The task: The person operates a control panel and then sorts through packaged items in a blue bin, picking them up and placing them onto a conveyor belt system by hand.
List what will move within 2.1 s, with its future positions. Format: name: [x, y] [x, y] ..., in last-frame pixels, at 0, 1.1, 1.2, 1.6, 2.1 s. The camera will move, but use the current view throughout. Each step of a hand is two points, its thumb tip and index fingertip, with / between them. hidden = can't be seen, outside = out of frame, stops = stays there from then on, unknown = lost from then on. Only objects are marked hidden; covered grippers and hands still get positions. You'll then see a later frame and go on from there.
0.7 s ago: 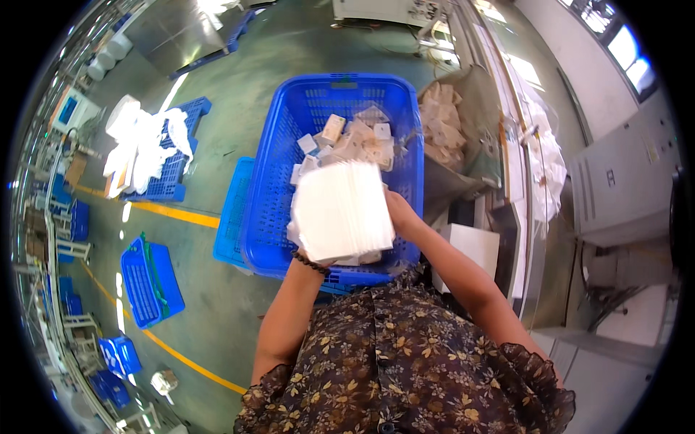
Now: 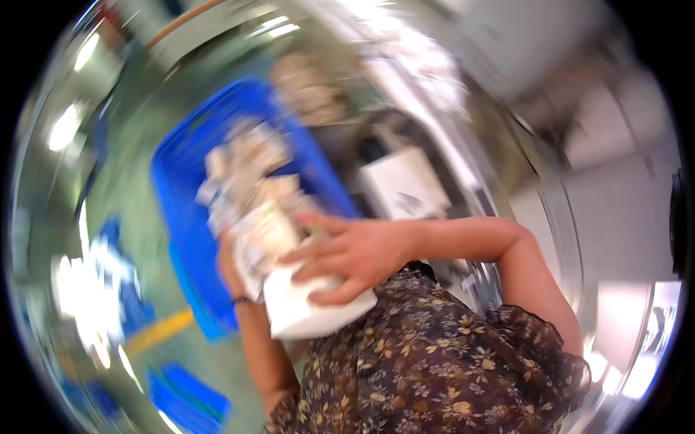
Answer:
stack of white tissues: [315, 299] [497, 218] [497, 218] hidden hidden
clear plastic tissue wrapper: [256, 252] [281, 241] [278, 231] hidden hidden
left hand: [222, 227]/[246, 218] [274, 232]/[264, 232] [294, 228]/[282, 228] [448, 292]/[441, 282] [494, 350]/[487, 343]
right hand: [337, 278]/[318, 294] [482, 227]/[474, 228] [500, 243]/[503, 230] [558, 392]/[561, 390] [564, 405]/[569, 407]

